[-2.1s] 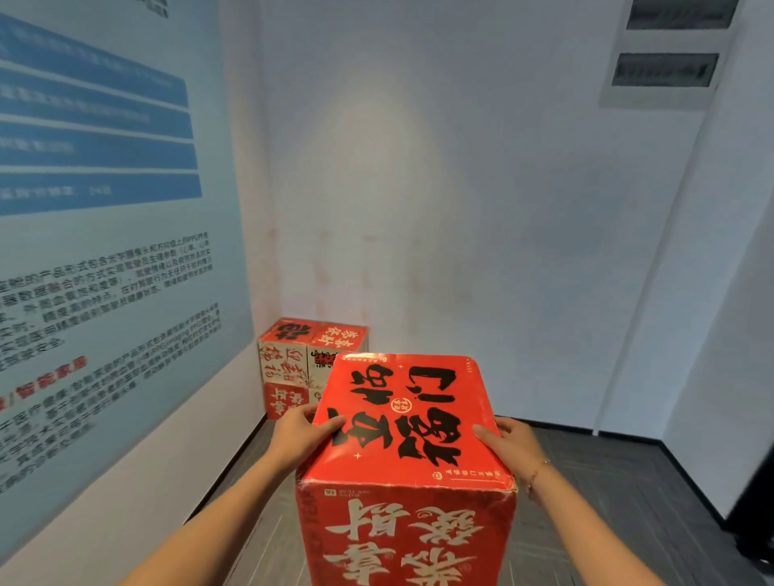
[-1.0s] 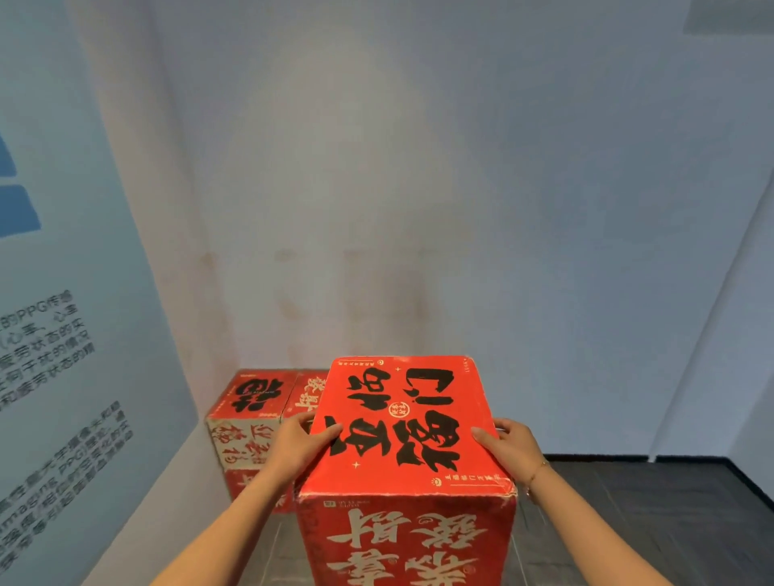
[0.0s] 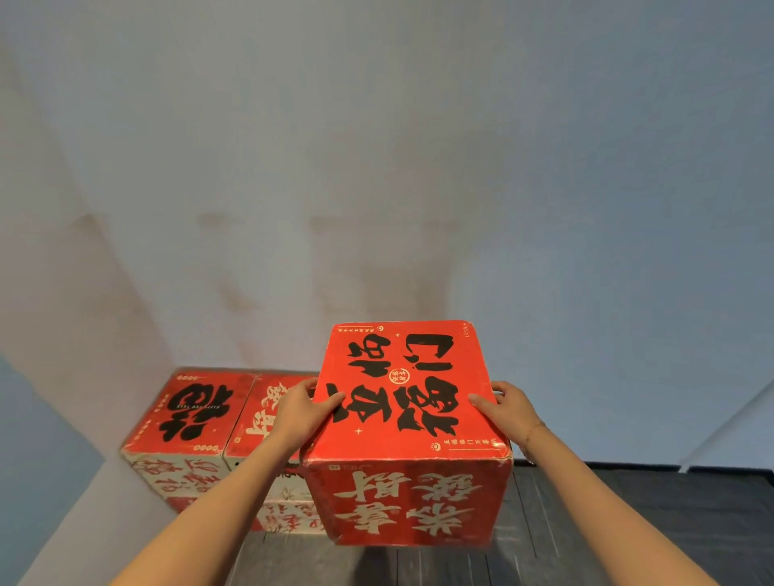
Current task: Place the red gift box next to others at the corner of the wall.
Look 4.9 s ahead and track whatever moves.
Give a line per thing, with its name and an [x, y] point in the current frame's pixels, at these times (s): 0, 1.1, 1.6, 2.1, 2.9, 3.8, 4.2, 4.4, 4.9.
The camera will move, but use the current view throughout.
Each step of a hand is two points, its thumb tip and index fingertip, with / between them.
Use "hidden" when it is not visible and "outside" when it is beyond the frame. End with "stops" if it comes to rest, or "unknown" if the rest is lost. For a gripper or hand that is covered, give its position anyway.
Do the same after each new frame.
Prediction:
red gift box with black four-character calligraphy on top: [405, 425] [393, 421] [388, 427] [384, 424] [382, 427] [383, 427] [383, 429] [383, 427] [387, 450]
left hand: [342, 395]/[336, 389] [357, 410]/[346, 394] [355, 422]/[339, 401] [352, 424]/[337, 402] [350, 431]/[336, 406] [349, 432]/[336, 407] [350, 431]/[336, 407] [352, 426]/[337, 406] [363, 400]/[348, 387]
right hand: [467, 393]/[477, 389] [431, 410]/[435, 404] [422, 420]/[427, 415] [418, 421]/[424, 416] [418, 426]/[424, 420] [416, 426]/[423, 422] [415, 426]/[424, 422] [418, 427]/[429, 423] [432, 409]/[445, 403]

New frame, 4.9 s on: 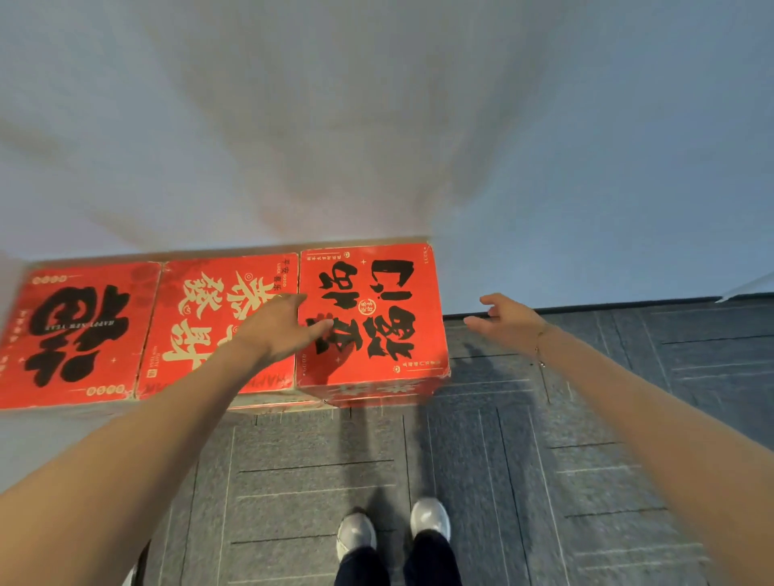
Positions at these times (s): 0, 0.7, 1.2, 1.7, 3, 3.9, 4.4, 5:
left hand: [333, 319]/[305, 289] [651, 300]/[580, 241] unknown
right hand: [463, 317]/[479, 297] outside unknown

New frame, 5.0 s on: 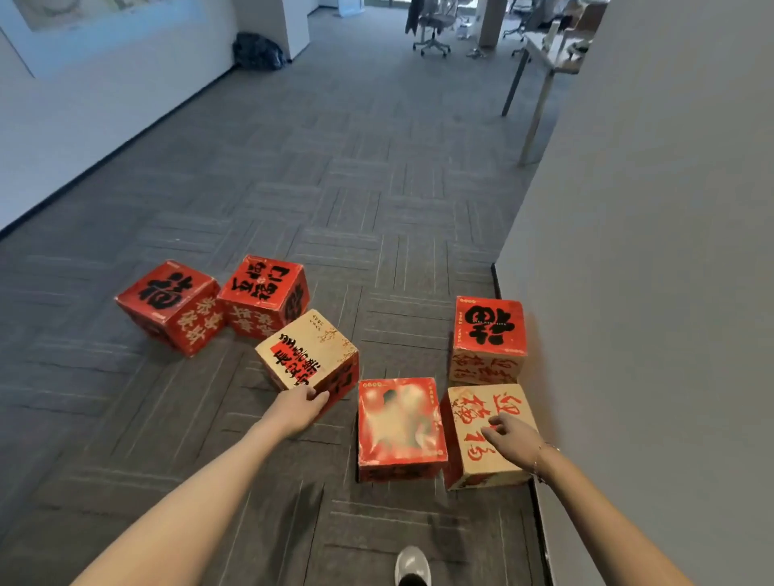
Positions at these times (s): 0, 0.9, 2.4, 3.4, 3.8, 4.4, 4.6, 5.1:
red gift box with large black Fu character on top: [400, 429] [400, 429] [369, 308] [155, 289] outside hidden hidden hidden
left hand: [328, 391]/[321, 400] [370, 415]/[354, 413] [326, 278]/[314, 266] outside unknown
right hand: [480, 424]/[489, 420] [442, 425]/[449, 420] [416, 272]/[423, 276] [167, 163]/[185, 159] outside unknown

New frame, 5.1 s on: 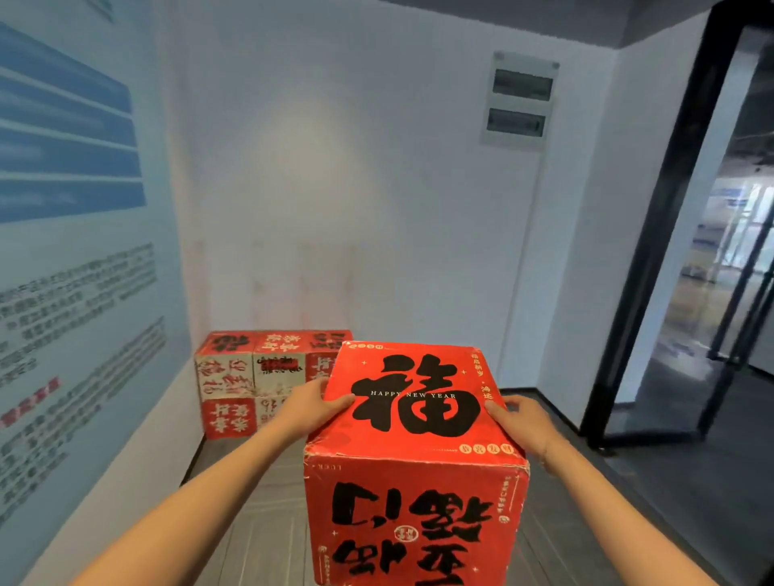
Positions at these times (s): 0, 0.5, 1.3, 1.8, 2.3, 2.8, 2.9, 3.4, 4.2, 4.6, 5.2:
red gift box with large black Fu character on top: [414, 457] [301, 362] [258, 292] [253, 274] [233, 263] [230, 266] [229, 269] [228, 279] [227, 286] stops
left hand: [358, 395]/[348, 386] [257, 344]/[247, 345] [232, 291]/[227, 292] [229, 272]/[220, 273] [215, 265]/[206, 265] [213, 272]/[206, 271] [212, 276]/[205, 276] [214, 291]/[207, 288] [215, 301]/[204, 295] stops
right hand: [482, 399]/[489, 401] [348, 335]/[355, 338] [291, 288]/[295, 291] [279, 270]/[282, 273] [260, 265]/[267, 268] [255, 274]/[261, 276] [254, 278]/[260, 279] [249, 293]/[255, 294] [246, 300]/[254, 301] stops

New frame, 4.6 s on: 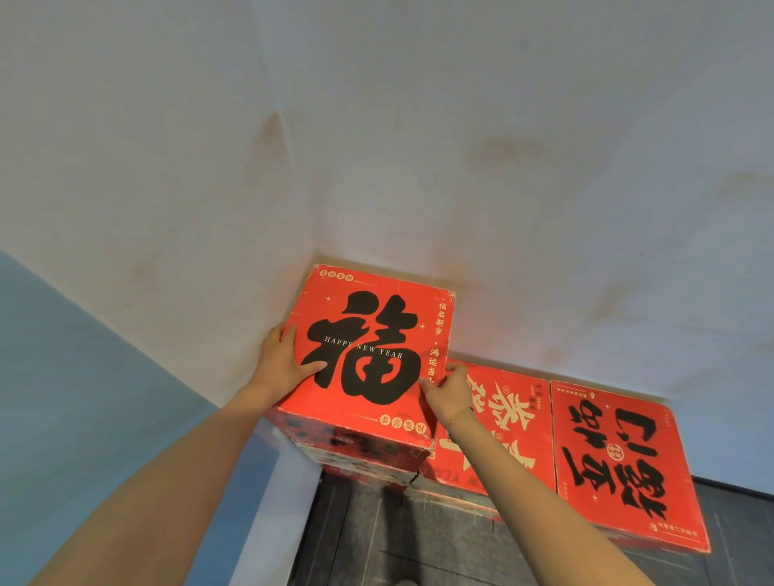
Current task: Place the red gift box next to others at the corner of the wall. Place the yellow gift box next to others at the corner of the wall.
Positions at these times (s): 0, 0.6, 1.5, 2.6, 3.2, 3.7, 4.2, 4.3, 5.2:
red gift box with large black Fu character on top: [364, 364] [361, 365] [359, 372] [458, 532] hidden hidden hidden hidden hidden
left hand: [326, 361]/[298, 324] [330, 364]/[300, 325] [341, 365]/[319, 338] outside unknown
right hand: [420, 376]/[443, 366] [419, 376]/[442, 364] [418, 385]/[443, 368] outside unknown

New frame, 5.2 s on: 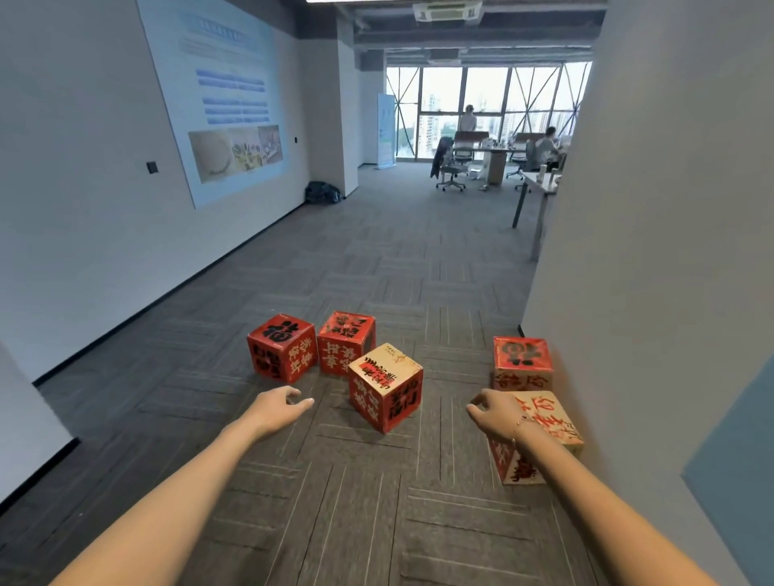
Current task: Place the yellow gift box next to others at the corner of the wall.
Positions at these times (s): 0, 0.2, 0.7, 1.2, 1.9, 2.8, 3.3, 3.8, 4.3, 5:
yellow-topped gift box with red sides: [386, 385] [386, 385] [386, 385] [386, 385] [386, 385] [386, 385] [387, 386] [381, 377] [345, 325] [276, 315]
left hand: [314, 399]/[300, 395] [330, 359]/[317, 359] [353, 327]/[341, 331] [383, 302]/[373, 309] [377, 290]/[369, 297] [370, 348]/[361, 356] [375, 378]/[367, 388] [367, 369]/[364, 373] [337, 314]/[331, 320] [275, 288]/[251, 299]
right hand: [469, 402]/[471, 403] [456, 369]/[460, 372] [452, 330]/[455, 334] [461, 290]/[462, 295] [441, 287]/[441, 291] [407, 332]/[411, 334] [403, 358]/[408, 357] [395, 346]/[397, 346] [363, 295]/[365, 294] [293, 262]/[287, 265]

